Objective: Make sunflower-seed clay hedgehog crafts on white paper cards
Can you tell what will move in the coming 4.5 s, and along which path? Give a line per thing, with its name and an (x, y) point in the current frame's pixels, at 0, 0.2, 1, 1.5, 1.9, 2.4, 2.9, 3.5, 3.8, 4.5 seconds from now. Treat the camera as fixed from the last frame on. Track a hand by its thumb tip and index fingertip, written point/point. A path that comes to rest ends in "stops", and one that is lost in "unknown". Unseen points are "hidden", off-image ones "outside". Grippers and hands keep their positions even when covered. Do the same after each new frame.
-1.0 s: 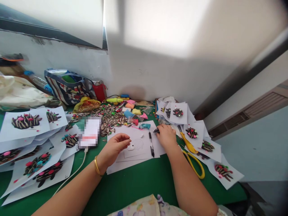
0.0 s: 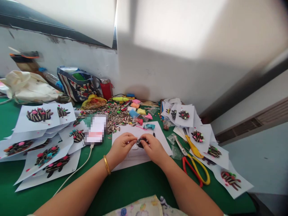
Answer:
black clay in clear wrapper: (141, 143) (141, 144) hidden hidden hidden (167, 133) stops
pink clay in clear wrapper: (148, 116) (148, 116) (148, 116) (147, 116) (146, 117) (139, 138) (141, 142) (141, 142) (141, 140) (153, 131)
left hand: (136, 140)/(139, 142) (137, 143)/(141, 140) (133, 140)/(135, 137) (132, 140)/(134, 138) (130, 138)/(133, 136) (131, 138)/(134, 137) (136, 141)/(138, 138) (134, 140)/(135, 140) (132, 136)/(132, 139) (131, 135)/(130, 134)
right hand: (143, 141)/(140, 140) (143, 141)/(140, 140) (161, 132)/(158, 127) (149, 120)/(146, 115) (145, 119)/(145, 116) (137, 141)/(135, 136) (139, 143)/(136, 141) (138, 143)/(137, 140) (139, 142)/(138, 139) (152, 132)/(150, 129)

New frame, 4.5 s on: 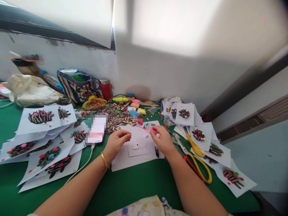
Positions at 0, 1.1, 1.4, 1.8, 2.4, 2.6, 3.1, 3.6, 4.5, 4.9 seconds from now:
pink clay in clear wrapper: (153, 131) (159, 131) stops
left hand: (131, 135)/(130, 134) (137, 142)/(133, 144) (137, 142)/(134, 147) (136, 139)/(133, 147) (132, 136)/(133, 136) (131, 135)/(133, 137) (131, 134)/(131, 139) (131, 135)/(131, 135) (131, 135)/(131, 134) (130, 141)/(132, 141)
right hand: (152, 132)/(150, 129) (141, 144)/(135, 138) (139, 146)/(135, 141) (141, 145)/(135, 140) (138, 152)/(138, 135) (140, 154)/(138, 135) (140, 150)/(139, 135) (140, 148)/(140, 135) (143, 147)/(143, 141) (142, 147)/(143, 142)

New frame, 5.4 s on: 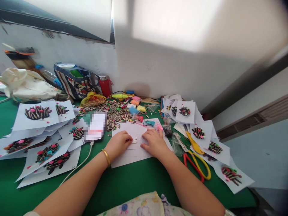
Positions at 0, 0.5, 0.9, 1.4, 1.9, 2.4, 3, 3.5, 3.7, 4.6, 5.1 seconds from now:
pink clay in clear wrapper: (159, 128) (159, 128) (159, 128) (159, 128) (159, 127) (156, 125) (142, 136) (140, 138) (139, 139) (163, 122) (159, 125)
left hand: (131, 140)/(133, 142) (129, 140)/(133, 142) (128, 141)/(132, 143) (131, 148)/(138, 135) (133, 148)/(137, 134) (134, 148)/(137, 134) (135, 136)/(135, 134) (136, 139)/(138, 138) (136, 140)/(138, 141) (133, 149)/(137, 131) (134, 148)/(136, 131)
right hand: (141, 144)/(142, 139) (141, 145)/(142, 139) (142, 145)/(142, 139) (142, 144)/(142, 138) (160, 127)/(161, 127) (157, 126)/(156, 124) (141, 139)/(141, 132) (138, 141)/(136, 132) (138, 142)/(135, 133) (161, 124)/(162, 120) (159, 127)/(158, 122)

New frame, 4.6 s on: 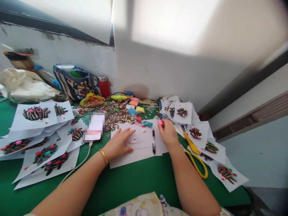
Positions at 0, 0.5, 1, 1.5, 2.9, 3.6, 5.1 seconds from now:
brown clay in clear wrapper: hidden hidden hidden (160, 126) (141, 137) (138, 135) (137, 135)
left hand: (132, 149)/(136, 131) (133, 148)/(134, 132) (133, 148)/(135, 132) (133, 147)/(135, 131) (135, 141)/(135, 134) (132, 136)/(133, 132) (133, 136)/(134, 132)
right hand: (160, 124)/(160, 121) (157, 127)/(157, 123) (160, 126)/(162, 124) (158, 126)/(156, 125) (141, 136)/(139, 133) (139, 138)/(137, 129) (141, 136)/(140, 129)

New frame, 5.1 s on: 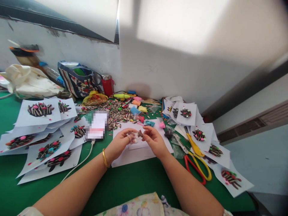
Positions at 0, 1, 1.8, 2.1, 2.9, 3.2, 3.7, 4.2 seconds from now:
brown clay in clear wrapper: (140, 134) (136, 133) (136, 138) (136, 138) (136, 141) (137, 142) (138, 141) (138, 139)
left hand: (135, 136)/(137, 132) (134, 132)/(138, 129) (136, 135)/(138, 135) (135, 134)/(137, 135) (138, 137)/(138, 138) (139, 137)/(138, 135) (140, 140)/(138, 136) (139, 137)/(138, 135)
right hand: (144, 136)/(143, 129) (142, 136)/(143, 137) (141, 139)/(142, 135) (143, 137)/(143, 134) (141, 140)/(141, 139) (141, 140)/(140, 140) (142, 139)/(142, 140) (144, 136)/(145, 137)

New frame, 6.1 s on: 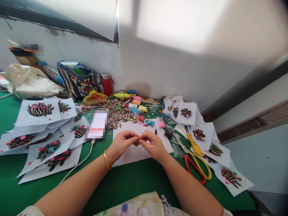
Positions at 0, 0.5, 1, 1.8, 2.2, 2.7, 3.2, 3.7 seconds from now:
brown clay in clear wrapper: (137, 142) (139, 141) (145, 130) (142, 130) (141, 134) (141, 133) (139, 137) (139, 136)
left hand: (140, 138)/(138, 138) (140, 139)/(141, 138) (134, 131)/(131, 129) (135, 133)/(131, 132) (135, 133)/(130, 133) (135, 134)/(137, 131) (138, 138)/(139, 136) (137, 138)/(138, 136)
right hand: (139, 140)/(139, 140) (141, 139)/(139, 139) (151, 129)/(150, 129) (142, 136)/(146, 129) (141, 137)/(141, 134) (142, 137)/(141, 131) (139, 139)/(137, 136) (142, 137)/(142, 136)

